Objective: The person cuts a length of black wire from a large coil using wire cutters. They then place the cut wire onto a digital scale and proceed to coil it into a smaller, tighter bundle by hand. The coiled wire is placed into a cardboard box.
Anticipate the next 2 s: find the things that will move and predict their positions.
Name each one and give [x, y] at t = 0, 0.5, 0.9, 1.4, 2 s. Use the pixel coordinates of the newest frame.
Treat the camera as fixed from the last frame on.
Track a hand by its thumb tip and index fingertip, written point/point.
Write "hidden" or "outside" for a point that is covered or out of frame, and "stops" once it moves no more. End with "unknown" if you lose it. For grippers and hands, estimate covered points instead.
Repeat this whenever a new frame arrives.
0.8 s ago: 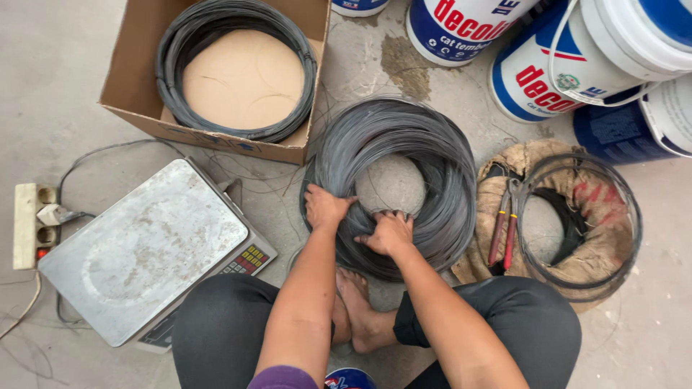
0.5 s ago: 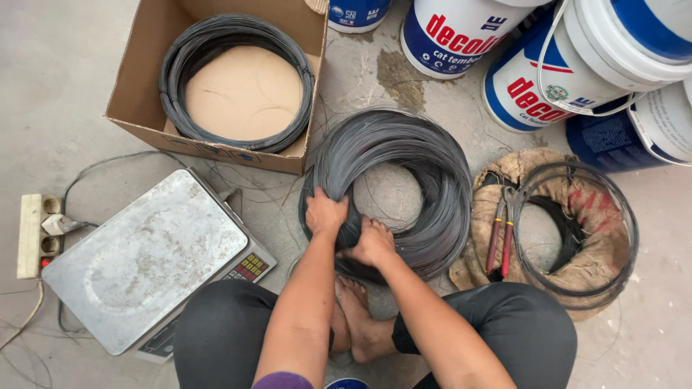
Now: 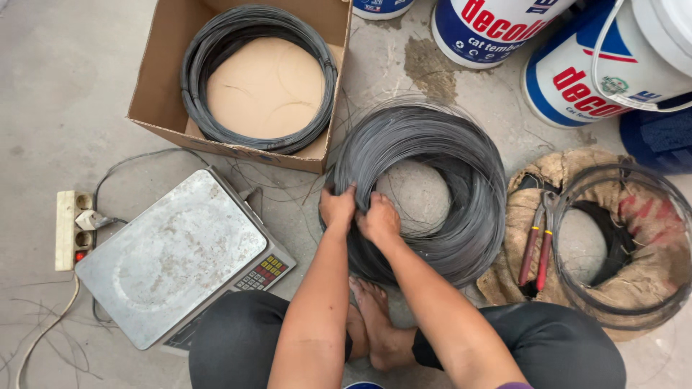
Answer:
left hand: [354, 182]/[333, 184] [351, 205]/[342, 196] [378, 230]/[346, 228] [372, 221]/[360, 216] [390, 257]/[402, 240]
right hand: [358, 213]/[372, 198] [378, 251]/[382, 232] [386, 293]/[405, 239] [460, 249]/[461, 228] [414, 308]/[419, 238]

